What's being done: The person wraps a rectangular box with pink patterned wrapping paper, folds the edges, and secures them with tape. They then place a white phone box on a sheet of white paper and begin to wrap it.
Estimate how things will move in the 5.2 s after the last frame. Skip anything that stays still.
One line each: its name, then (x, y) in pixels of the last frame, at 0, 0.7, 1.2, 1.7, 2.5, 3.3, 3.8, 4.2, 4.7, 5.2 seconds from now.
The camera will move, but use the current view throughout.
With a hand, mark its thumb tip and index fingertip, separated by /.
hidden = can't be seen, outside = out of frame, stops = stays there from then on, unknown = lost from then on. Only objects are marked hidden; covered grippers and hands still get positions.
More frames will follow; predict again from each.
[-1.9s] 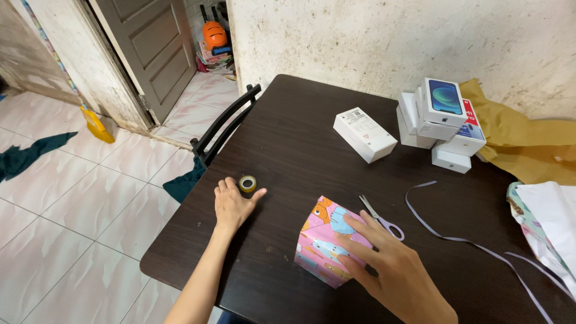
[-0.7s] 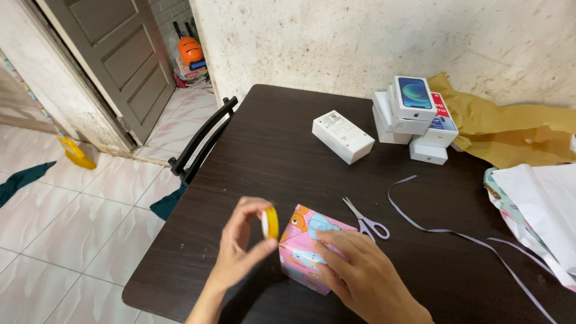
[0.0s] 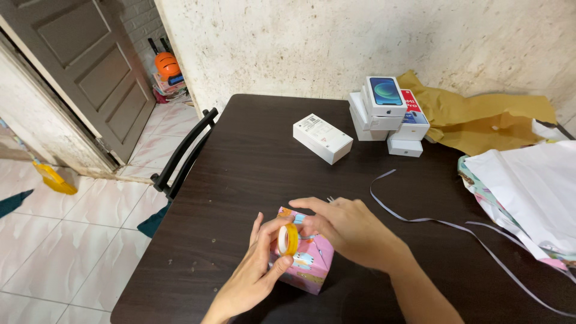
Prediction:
small yellow tape roll: (288, 239) (290, 250) (299, 254) (290, 253) (296, 250) (281, 279) (282, 281) (286, 284) (290, 287) (290, 282)
scissors with lilac handles: (331, 200) (331, 200) (331, 200) (331, 200) (331, 200) (331, 200) (331, 200) (331, 200) (331, 200) (347, 216)
left hand: (294, 256)/(290, 221) (299, 260)/(293, 238) (311, 261)/(297, 246) (288, 256)/(290, 244) (297, 255)/(293, 244) (283, 280)/(287, 269) (290, 289)/(295, 276) (295, 287)/(296, 280) (299, 285)/(292, 266) (302, 298)/(293, 266)
right hand: (308, 224)/(296, 204) (300, 229)/(309, 228) (301, 228)/(311, 229) (302, 231)/(311, 231) (302, 230)/(297, 203) (301, 283)/(294, 232) (301, 282)/(295, 230) (305, 278)/(289, 245) (301, 275)/(285, 246) (347, 237)/(354, 226)

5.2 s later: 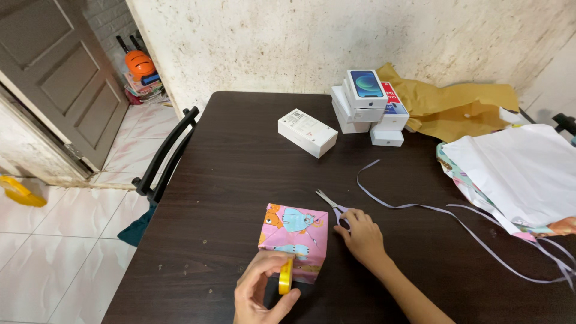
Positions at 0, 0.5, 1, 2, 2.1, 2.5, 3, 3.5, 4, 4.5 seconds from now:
box wrapped in pink patterned paper: (294, 240) (294, 240) (294, 240) (294, 240) (294, 240) (294, 240) (294, 240) (294, 240) (299, 244) (277, 193)
small yellow tape roll: (285, 276) (282, 283) (279, 281) (282, 283) (282, 285) (275, 289) (223, 231) (222, 234) (219, 231) (224, 230)
scissors with lilac handles: (337, 209) (350, 209) (353, 224) (328, 277) (328, 277) (331, 277) (349, 218) (337, 213) stops
left hand: (298, 291)/(288, 261) (296, 299)/(286, 269) (291, 296)/(282, 261) (291, 297)/(286, 262) (291, 297)/(286, 263) (285, 300)/(282, 266) (233, 237)/(225, 217) (230, 236)/(224, 223) (228, 239)/(221, 203) (228, 244)/(217, 196)
right hand: (337, 229)/(344, 218) (354, 226)/(367, 218) (373, 262)/(387, 237) (352, 308)/(358, 289) (351, 305)/(359, 291) (352, 301)/(361, 290) (356, 230)/(364, 224) (331, 218)/(329, 196) (287, 238)/(281, 186) (289, 208)/(310, 175)

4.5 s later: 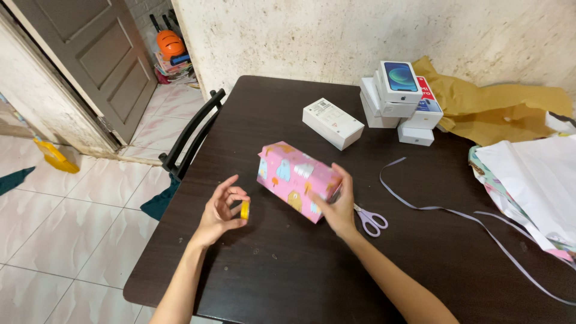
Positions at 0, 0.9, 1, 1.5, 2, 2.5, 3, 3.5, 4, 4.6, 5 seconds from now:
box wrapped in pink patterned paper: (298, 181) (283, 172) (286, 165) (307, 171) (309, 172) (308, 165) (307, 162) (312, 165) (316, 169) stops
small yellow tape roll: (245, 211) (245, 204) (245, 204) (245, 204) (245, 204) (245, 204) (244, 202) (297, 156) (319, 138) stops
left hand: (245, 225)/(238, 177) (262, 191)/(232, 155) (272, 186)/(256, 149) (297, 190)/(291, 146) (303, 194)/(301, 149) (237, 175)/(229, 158) (256, 211)/(242, 198) (298, 176)/(295, 148) (304, 152)/(316, 130) (302, 151)/(317, 131) (308, 154)/(321, 130)
right hand: (309, 197)/(334, 166) (304, 199)/(311, 154) (307, 198)/(314, 153) (317, 181)/(322, 141) (317, 187)/(313, 171) (314, 177)/(310, 159) (313, 160)/(310, 146) (316, 157)/(314, 141) (329, 144)/(325, 129) (326, 144)/(325, 135) (325, 148)/(325, 142)

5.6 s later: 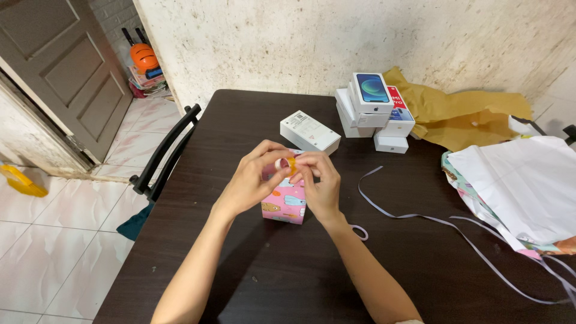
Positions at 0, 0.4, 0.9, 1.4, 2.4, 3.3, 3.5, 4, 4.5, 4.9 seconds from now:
small yellow tape roll: (286, 166) (282, 168) (282, 171) (280, 183) (303, 210) hidden hidden hidden (319, 215) (271, 211)
scissors with lilac handles: (356, 230) (356, 230) (356, 230) (356, 230) (349, 227) (365, 241) (364, 240) (370, 234) (364, 237) (364, 237)
left hand: (289, 171)/(292, 154) (289, 174)/(291, 164) (292, 180)/(287, 162) (290, 186)/(282, 175) (308, 194)/(312, 194) (326, 207)/(330, 210) (328, 211)/(332, 212) (327, 210)/(331, 213) (323, 213)/(326, 205) (282, 214)/(276, 207)
right hand: (300, 164)/(298, 162) (297, 167)/(296, 166) (297, 163)/(297, 161) (298, 162)/(298, 163) (351, 238)/(360, 231) (379, 269)/(367, 259) (372, 268)/(365, 259) (366, 258)/(365, 256) (363, 228)/(366, 216) (295, 163)/(293, 138)

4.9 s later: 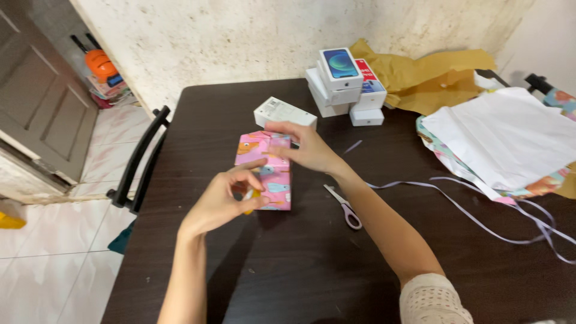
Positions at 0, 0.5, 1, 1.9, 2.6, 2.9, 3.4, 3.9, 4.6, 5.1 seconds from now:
box wrapped in pink patterned paper: (266, 168) (267, 173) (264, 174) (264, 178) (267, 181) (270, 180) (271, 179) (268, 178) (263, 181) (263, 180)
small yellow tape roll: (251, 200) (249, 200) (252, 190) (261, 176) (250, 181) (254, 171) (255, 169) (250, 177) (245, 198) (245, 201)
left hand: (266, 203)/(259, 196) (260, 203)/(256, 197) (264, 188)/(260, 183) (272, 184)/(264, 168) (254, 161)/(248, 172) (264, 150)/(252, 165) (268, 150)/(258, 164) (260, 158)/(256, 171) (242, 182)/(251, 187) (243, 184)/(253, 195)
right hand: (271, 150)/(267, 125) (273, 179)/(263, 152) (272, 158)/(267, 149) (263, 160)/(265, 158) (260, 152)/(266, 153) (262, 152)/(268, 149) (265, 152)/(268, 142) (265, 153)/(263, 141) (253, 166)/(252, 149) (255, 167)/(256, 153)

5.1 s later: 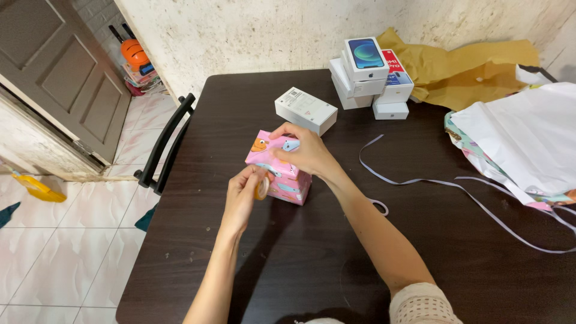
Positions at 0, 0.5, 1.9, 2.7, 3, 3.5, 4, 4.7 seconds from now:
small yellow tape roll: (262, 187) (264, 189) (266, 175) (259, 174) (260, 174) (261, 175) hidden hidden
scissors with lilac handles: (376, 205) (376, 205) (318, 168) (287, 172) (285, 172) (288, 172) (349, 154) (338, 179)
left hand: (260, 171)/(270, 182) (262, 172)/(272, 180) (267, 158)/(277, 165) (261, 152)/(272, 167) (260, 153)/(272, 167) (261, 153)/(273, 165) (229, 157)/(229, 159) (218, 172)/(220, 175)
right hand: (273, 154)/(274, 140) (268, 165)/(273, 138) (343, 207)/(359, 177) (308, 207)/(330, 180) (302, 200)/(320, 182) (304, 194)/(316, 183) (356, 173)/(371, 169) (325, 204)/(339, 151)

